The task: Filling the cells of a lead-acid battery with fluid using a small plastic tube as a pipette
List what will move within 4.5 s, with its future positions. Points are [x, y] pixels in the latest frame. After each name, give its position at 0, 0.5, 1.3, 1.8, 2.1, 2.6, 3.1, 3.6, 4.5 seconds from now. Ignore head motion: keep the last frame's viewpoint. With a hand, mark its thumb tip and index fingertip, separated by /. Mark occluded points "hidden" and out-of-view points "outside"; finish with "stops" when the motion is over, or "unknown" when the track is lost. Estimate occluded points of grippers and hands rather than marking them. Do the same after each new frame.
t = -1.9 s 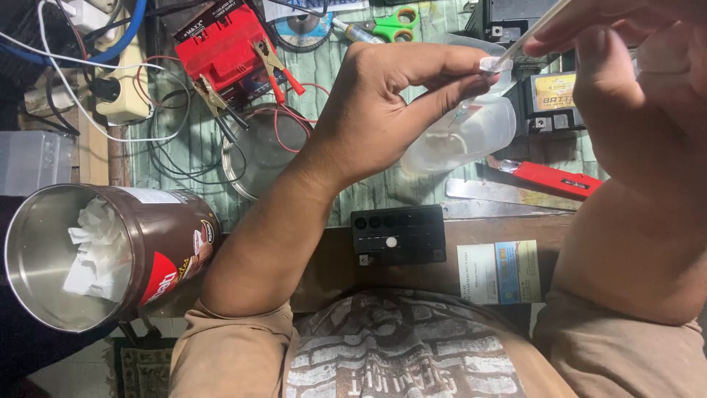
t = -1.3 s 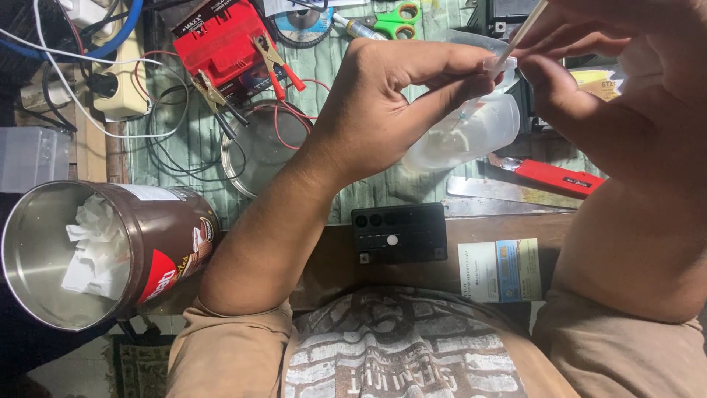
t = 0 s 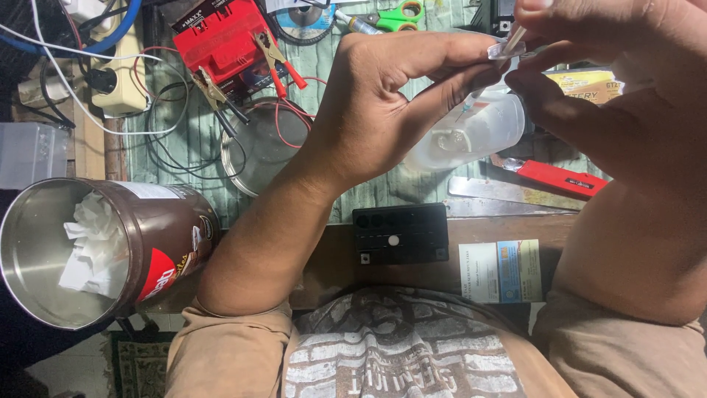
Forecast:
small clear plastic syringe: [498, 57] [498, 57] [563, 220] [435, 222] [417, 220] [408, 220] [407, 219] [404, 218] [402, 222]
left hand: [497, 74]/[505, 64] [492, 76]/[501, 63] [519, 239]/[533, 197] [419, 234]/[432, 212] [405, 233]/[420, 212] [405, 229]/[416, 209] [406, 227]/[413, 213] [403, 224]/[410, 214] [402, 230]/[406, 219]
right hand: [507, 74]/[536, 19] [503, 58]/[516, 25] [572, 224]/[593, 184] [453, 235]/[440, 225] [440, 235]/[422, 225] [432, 228]/[411, 226] [432, 229]/[406, 226] [428, 228]/[404, 226] [422, 244]/[395, 230]

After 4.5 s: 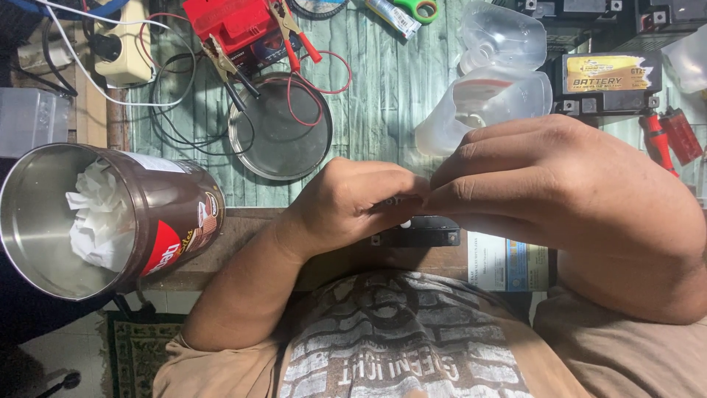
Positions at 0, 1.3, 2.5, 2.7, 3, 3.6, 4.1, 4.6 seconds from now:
small clear plastic syringe: [423, 201] [417, 192] [413, 191] [412, 191] [412, 191] [413, 191] [415, 189] [419, 186]
left hand: [421, 210]/[424, 200] [417, 200]/[421, 190] [418, 200]/[419, 187] [419, 202]/[418, 187] [419, 201]/[418, 188] [420, 199]/[406, 195] stops
right hand: [447, 222]/[418, 208] [433, 207]/[421, 190] [419, 189]/[417, 182] [420, 190]/[416, 183] [416, 191]/[418, 181] [415, 191]/[414, 181] [417, 189]/[419, 182] [423, 193]/[431, 169]

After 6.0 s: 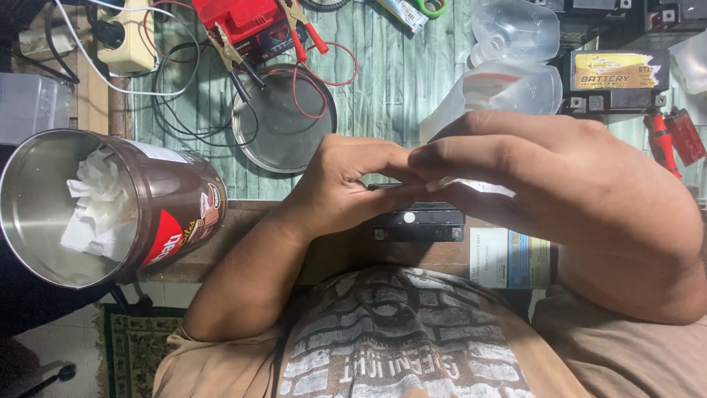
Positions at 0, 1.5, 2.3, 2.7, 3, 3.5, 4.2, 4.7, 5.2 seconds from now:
small clear plastic syringe: [436, 184] [573, 33] [537, 54] [540, 56] [538, 55] [534, 54] [561, 72] [522, 198] [476, 200]
left hand: [425, 193]/[428, 173] [551, 69]/[554, 56] [527, 74]/[533, 58] [530, 76]/[534, 59] [533, 72]/[536, 62] [531, 68]/[534, 59] [546, 104]/[558, 75] [499, 217]/[517, 192] [463, 209]/[473, 185]
right hand: [440, 194]/[428, 150] [569, 31]/outside outside outside outside [570, 8]/[586, 6] [608, 49]/[616, 50] [561, 204]/[582, 181] [506, 204]/[487, 203]

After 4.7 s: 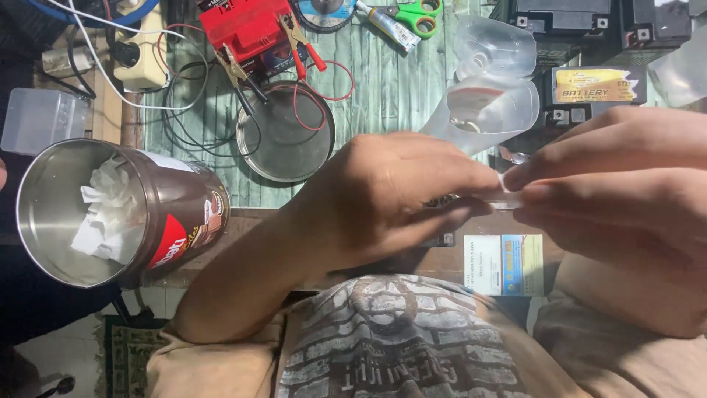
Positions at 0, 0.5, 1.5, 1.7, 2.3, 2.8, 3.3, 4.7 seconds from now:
small clear plastic syringe: [504, 197] [463, 200] [451, 202] [446, 202] [437, 196] [440, 183] [442, 185] [452, 187]
left hand: [482, 214]/[498, 190] [453, 210]/[462, 187] [444, 208]/[449, 186] [443, 205]/[449, 191] [439, 207]/[446, 188] [435, 198]/[447, 187] [435, 201]/[444, 188] [435, 202]/[450, 187]
right hand: [542, 204]/[557, 179] [487, 200]/[471, 201] [475, 207]/[455, 208] [466, 213]/[461, 216] [461, 207]/[462, 205] [462, 198]/[442, 194] [455, 195]/[456, 188] [451, 185]/[470, 189]

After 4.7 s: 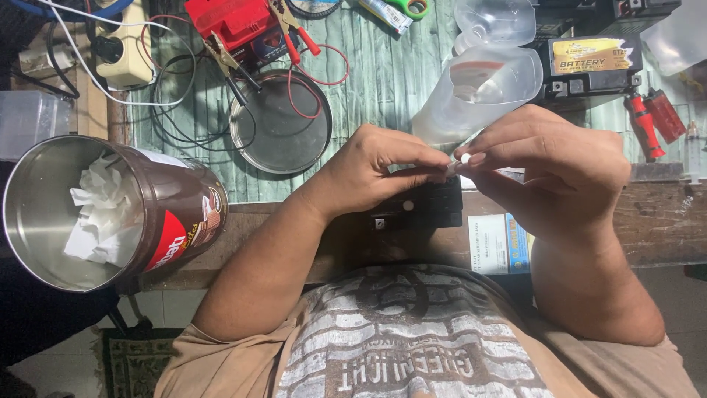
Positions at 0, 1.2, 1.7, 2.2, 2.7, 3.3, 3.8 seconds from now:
right hand: [455, 161]/[476, 163] [462, 158]/[483, 162] [464, 155]/[488, 160] [469, 153]/[492, 158] [469, 153]/[497, 158] [471, 152]/[505, 158] [476, 152]/[508, 159]

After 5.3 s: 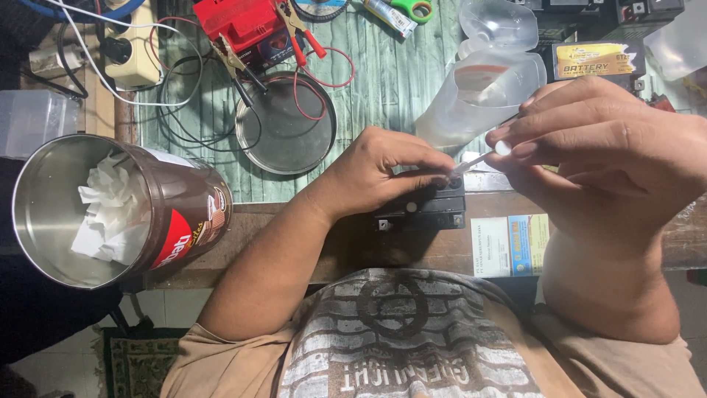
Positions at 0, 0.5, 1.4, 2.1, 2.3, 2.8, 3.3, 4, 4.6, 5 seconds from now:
small clear plastic syringe: [470, 165] [469, 165] [478, 153] [588, 27] [563, 8] [554, 14] [548, 14] [546, 13] [544, 11] [545, 4]
left hand: [443, 183]/[457, 169] [443, 184]/[456, 170] [447, 182]/[460, 166] [579, 41]/[593, 24] [546, 29]/[552, 19] [534, 33]/[539, 26] [530, 30]/[538, 25] [531, 31]/[533, 23] [522, 25]/[516, 41] [524, 17]/[512, 37]
right hand: [489, 146]/[524, 154] [489, 148]/[528, 153] [481, 176]/[529, 125] outside outside outside outside outside [523, 45]/outside [523, 37]/outside

